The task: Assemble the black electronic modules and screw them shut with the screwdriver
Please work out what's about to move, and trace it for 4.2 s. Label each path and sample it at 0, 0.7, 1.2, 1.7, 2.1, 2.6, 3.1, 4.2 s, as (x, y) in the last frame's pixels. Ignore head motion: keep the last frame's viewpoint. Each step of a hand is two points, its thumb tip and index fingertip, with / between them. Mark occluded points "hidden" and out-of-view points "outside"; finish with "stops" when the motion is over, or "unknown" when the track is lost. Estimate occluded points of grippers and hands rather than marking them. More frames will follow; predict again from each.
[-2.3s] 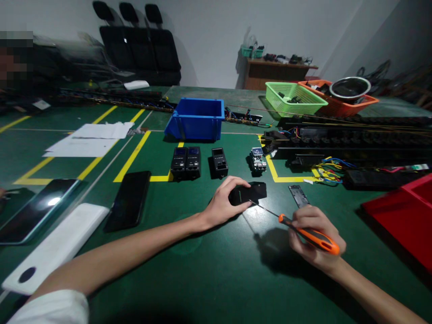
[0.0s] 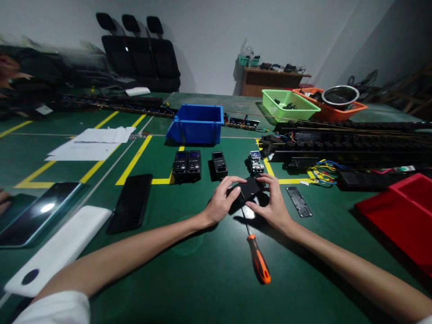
black electronic module: (246, 191) (248, 192) (246, 192) (241, 197) (237, 198) (235, 197) (234, 198) (231, 201)
orange-handled screwdriver: (254, 246) (254, 246) (254, 246) (254, 246) (254, 246) (254, 246) (261, 205) (263, 187)
left hand: (241, 188)/(246, 183) (247, 191)/(246, 175) (247, 194)/(244, 174) (248, 196)/(241, 177) (250, 199)/(248, 179) (244, 193)/(245, 180) (244, 193)/(244, 180) (239, 196)/(241, 184)
right hand: (247, 203)/(258, 181) (249, 215)/(257, 182) (247, 214)/(256, 181) (246, 220)/(252, 185) (245, 223)/(247, 189) (250, 216)/(254, 209) (264, 216)/(259, 207) (265, 191)/(265, 186)

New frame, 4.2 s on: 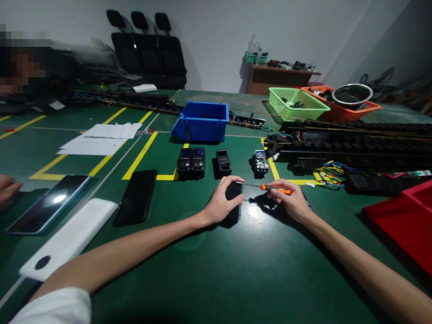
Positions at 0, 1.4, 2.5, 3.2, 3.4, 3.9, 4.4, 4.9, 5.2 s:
orange-handled screwdriver: (267, 187) (269, 194) (270, 195) (269, 194) (270, 196) stops
right hand: (269, 191)/(269, 186) (272, 195)/(273, 194) (275, 195)/(279, 194) (269, 200)/(274, 192) (270, 203)/(273, 200) (269, 203)/(266, 200) (264, 202)/(266, 203) (267, 204)/(262, 198) (267, 204)/(261, 196)

